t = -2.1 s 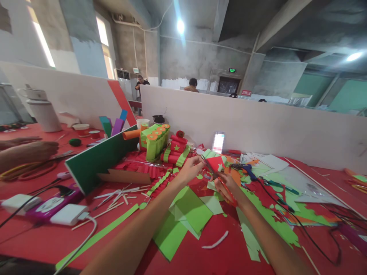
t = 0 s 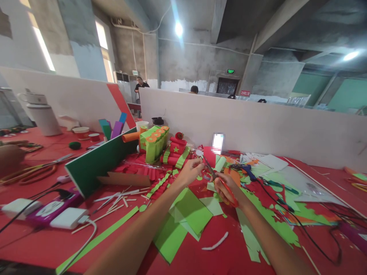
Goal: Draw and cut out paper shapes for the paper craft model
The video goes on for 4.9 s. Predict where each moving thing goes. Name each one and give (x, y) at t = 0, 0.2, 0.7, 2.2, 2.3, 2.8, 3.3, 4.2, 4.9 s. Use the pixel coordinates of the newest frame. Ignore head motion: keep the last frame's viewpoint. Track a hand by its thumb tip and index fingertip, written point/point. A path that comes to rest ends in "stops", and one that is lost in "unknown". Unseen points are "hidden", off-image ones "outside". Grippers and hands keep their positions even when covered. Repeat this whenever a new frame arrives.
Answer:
red-handled scissors: (218, 181) (218, 181) (218, 181) (224, 176) (224, 176) (227, 173) (227, 174) (217, 178) (214, 179)
small red paper cutout: hidden hidden hidden (214, 178) (213, 178) (214, 176) (212, 173) (201, 153) (199, 157)
left hand: (205, 165)/(203, 172) (205, 164)/(203, 171) (205, 164)/(202, 171) (215, 183)/(211, 188) (214, 179)/(210, 185) (216, 179)/(212, 182) (214, 175)/(212, 178) (205, 160)/(202, 163) (202, 158)/(198, 161)
right hand: (214, 178)/(212, 183) (213, 178)/(213, 184) (211, 180)/(214, 184) (214, 181)/(215, 174) (214, 180)/(215, 174) (217, 175)/(220, 170) (216, 176)/(219, 171) (211, 181)/(211, 180) (209, 182)/(209, 183)

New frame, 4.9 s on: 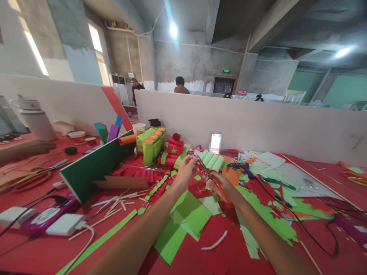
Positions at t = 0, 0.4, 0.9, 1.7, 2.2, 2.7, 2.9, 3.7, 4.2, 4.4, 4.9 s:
small red paper cutout: (196, 157) (195, 159) (195, 159) (202, 162) (202, 162) (202, 162) (202, 162) (201, 159) stops
left hand: (199, 159)/(196, 162) (197, 159)/(195, 161) (197, 159)/(195, 161) (205, 163)/(202, 167) stops

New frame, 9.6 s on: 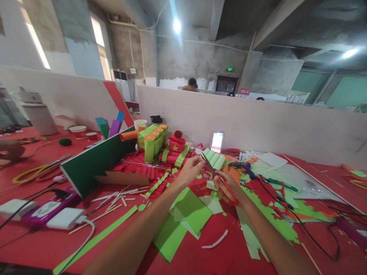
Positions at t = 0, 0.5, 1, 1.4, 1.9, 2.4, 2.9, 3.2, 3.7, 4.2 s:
red-handled scissors: (218, 179) (218, 178) (218, 178) (223, 175) (226, 174) (230, 199) (230, 200) (227, 200) stops
small red paper cutout: (202, 158) (203, 159) (203, 159) (205, 161) (199, 155) (196, 163) hidden hidden hidden hidden
left hand: (206, 161)/(204, 167) (207, 162)/(204, 168) (207, 162)/(204, 168) (209, 162)/(205, 168) (202, 157)/(200, 162) (199, 167)/(195, 171) (186, 186)/(185, 188) (179, 186)/(179, 191) (188, 183)/(185, 175) (191, 180)/(189, 173)
right hand: (213, 178)/(213, 181) (213, 176)/(213, 182) (213, 177)/(214, 183) (217, 170)/(217, 176) (224, 183)/(222, 176) (245, 203)/(231, 199) (241, 201)/(230, 195) (234, 192)/(228, 192) (225, 190)/(224, 191) (224, 186)/(222, 187)

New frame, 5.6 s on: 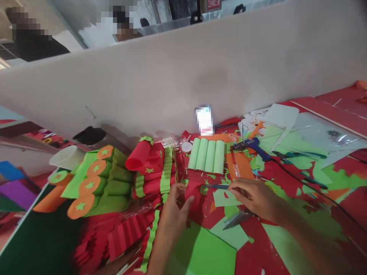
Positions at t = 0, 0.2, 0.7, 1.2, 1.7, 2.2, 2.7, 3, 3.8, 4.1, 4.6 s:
red paper sheet: (194, 194) (182, 184) (222, 223) (219, 206) stops
bright green paper rectangle: (206, 251) (206, 251) (206, 251) (206, 251) (206, 251) (206, 251) (208, 251) (210, 251) (239, 193) (236, 201) (234, 225)
left hand: (191, 195)/(187, 191) (179, 188)/(175, 185) (215, 215)/(212, 222) (177, 190)/(177, 191) (178, 249)/(175, 240) (185, 248)/(181, 239) (186, 254)/(178, 253) (185, 257)/(181, 255) (198, 258)/(195, 227) (201, 248)/(193, 218) (200, 237)/(191, 213)
right hand: (233, 191)/(231, 195) (232, 190)/(229, 193) (221, 215)/(214, 208) (218, 181)/(211, 167) (226, 173)/(220, 174) (229, 214)/(224, 202) (204, 255)/(199, 230) (204, 249)/(197, 231) (238, 185)/(233, 178) (234, 194)/(229, 185) (234, 225)/(220, 209)

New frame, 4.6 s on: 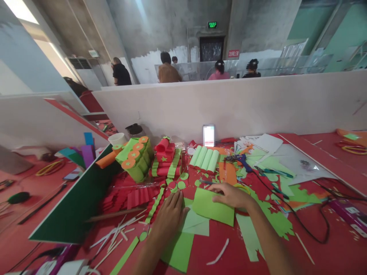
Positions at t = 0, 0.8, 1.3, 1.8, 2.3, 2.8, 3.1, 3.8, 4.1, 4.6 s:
red-handled scissors: (224, 204) (224, 204) (217, 205) (225, 197) (254, 206) stops
bright green paper rectangle: (213, 206) (196, 220) (192, 226) (194, 221) (199, 213) (203, 219) (204, 217) (206, 218) (204, 210) (209, 210)
left hand: (188, 209)/(185, 196) (188, 198)/(190, 200) (176, 205)/(193, 198) (179, 204)/(194, 196) (190, 189)/(191, 184) (194, 198)/(199, 194) (196, 197)/(202, 195) (195, 194)/(202, 195) (196, 200)/(203, 194) (205, 215)/(206, 201)
right hand: (212, 200)/(206, 192) (213, 200)/(213, 195) (219, 208)/(214, 205) (226, 198)/(216, 195) (215, 187)/(211, 182) (211, 179)/(207, 175) (215, 184)/(209, 179) (205, 188)/(205, 185) (206, 184)/(206, 183) (209, 179)/(209, 179)

